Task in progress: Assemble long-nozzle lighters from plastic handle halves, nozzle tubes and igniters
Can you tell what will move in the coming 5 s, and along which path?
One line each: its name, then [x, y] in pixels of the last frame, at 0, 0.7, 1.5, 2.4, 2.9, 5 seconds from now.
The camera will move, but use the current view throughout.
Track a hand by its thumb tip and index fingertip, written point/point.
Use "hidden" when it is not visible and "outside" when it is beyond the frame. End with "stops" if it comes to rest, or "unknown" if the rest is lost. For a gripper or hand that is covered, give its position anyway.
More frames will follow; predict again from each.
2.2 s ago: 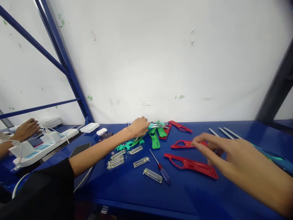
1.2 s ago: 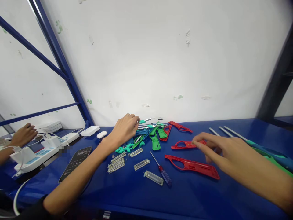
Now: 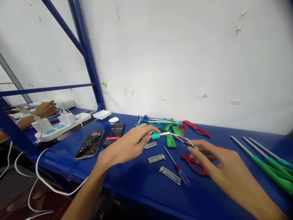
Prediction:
metal nozzle tube with teal collar and wired igniter: [156, 136] [138, 126] [136, 127] [137, 126] [154, 133] [170, 148]
red plastic lighter handle half: [204, 168] [204, 168] [204, 168] [204, 168] [204, 168] [216, 171]
left hand: [153, 135]/[160, 134] [143, 123]/[143, 130] [140, 122]/[142, 129] [142, 123]/[143, 131] [154, 130]/[154, 139] [180, 150]/[183, 147]
right hand: [189, 150]/[186, 149] [159, 153]/[155, 151] [141, 152]/[140, 150] [140, 152]/[142, 150] [203, 160]/[200, 151] [220, 170]/[206, 163]

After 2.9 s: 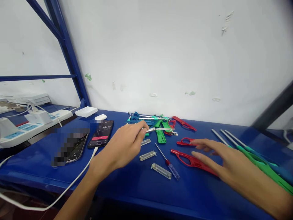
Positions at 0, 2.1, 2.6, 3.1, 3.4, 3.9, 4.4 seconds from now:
metal nozzle tube with teal collar and wired igniter: [146, 131] [163, 146] [164, 145] [163, 144] [164, 145] [162, 145] [160, 145]
red plastic lighter handle half: [196, 163] [205, 164] [205, 160] [203, 159] [202, 159] [208, 156] [210, 157]
left hand: [146, 128]/[147, 137] [172, 148]/[175, 143] [171, 148]/[175, 148] [168, 147]/[172, 146] [171, 143]/[172, 153] [173, 147]/[176, 147] [172, 147]/[175, 147]
right hand: [193, 155]/[189, 146] [209, 163]/[195, 157] [212, 157]/[198, 153] [206, 156]/[198, 157] [206, 156]/[197, 159] [212, 153]/[199, 151] [215, 153]/[203, 153]

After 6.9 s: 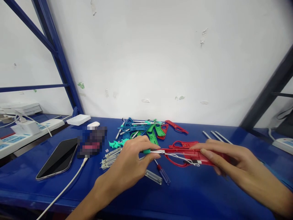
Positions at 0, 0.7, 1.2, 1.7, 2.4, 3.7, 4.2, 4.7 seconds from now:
metal nozzle tube with teal collar and wired igniter: [147, 151] [146, 154] [144, 155] [144, 154] [145, 154] [144, 152] [144, 153] [143, 156]
red plastic lighter handle half: [196, 156] [197, 159] [196, 158] [198, 157] [201, 154] [206, 156] hidden hidden
left hand: [158, 152]/[162, 150] [159, 154]/[159, 155] [158, 156]/[159, 156] [156, 158]/[159, 153] [157, 157]/[160, 150] [157, 153]/[159, 148] [157, 156]/[160, 152] [156, 158]/[160, 156]
right hand: [199, 151]/[192, 152] [202, 153]/[192, 153] [203, 153]/[193, 152] [207, 154]/[195, 150] [215, 149]/[208, 146] [225, 156]/[215, 152] unknown

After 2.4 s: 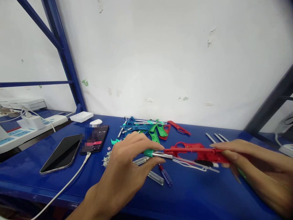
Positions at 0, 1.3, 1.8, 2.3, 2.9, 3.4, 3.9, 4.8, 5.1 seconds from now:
metal nozzle tube with teal collar and wired igniter: [149, 153] [148, 151] [147, 152] [146, 156] [144, 158] [162, 153] [171, 154] stops
red plastic lighter handle half: [206, 156] [211, 158] hidden hidden [192, 157] [204, 163] [207, 173] [211, 179] [213, 179]
left hand: [161, 157]/[165, 150] [161, 153]/[163, 148] [160, 156]/[164, 151] [160, 158]/[164, 156] [156, 157]/[161, 160] [173, 158]/[174, 160] [181, 162]/[180, 162] [183, 162]/[185, 164] [182, 160]/[186, 164]
right hand: [221, 152]/[214, 148] [231, 159]/[220, 155] unknown

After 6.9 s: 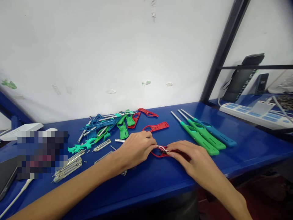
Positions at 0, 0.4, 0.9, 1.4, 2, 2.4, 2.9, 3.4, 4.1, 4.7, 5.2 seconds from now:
left hand: [156, 145]/[155, 148] [155, 146]/[153, 148] [156, 145]/[153, 147] [155, 145]/[153, 147] [155, 146]/[154, 148] [154, 146]/[154, 147] [152, 146]/[154, 145] [154, 146]/[154, 146] [152, 147]/[156, 149] [151, 147]/[156, 149] [148, 142]/[150, 142]

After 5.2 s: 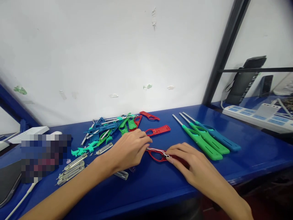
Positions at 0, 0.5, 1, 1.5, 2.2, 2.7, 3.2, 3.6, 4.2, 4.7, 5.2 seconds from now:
left hand: [149, 146]/[152, 146] [150, 153]/[152, 154] [150, 153]/[154, 155] [153, 156]/[154, 156] [153, 155]/[153, 157] [159, 165]/[163, 164] [159, 167]/[166, 160] [159, 168]/[166, 161] [159, 167]/[167, 159] [158, 165]/[167, 157] [161, 157]/[162, 158]
right hand: [169, 158]/[163, 158] [169, 159]/[164, 158] [169, 159]/[165, 158] [172, 156]/[166, 158] [171, 157]/[171, 159] [173, 155]/[171, 158] [175, 157]/[168, 157] [176, 159]/[168, 156] [175, 160]/[168, 157] stops

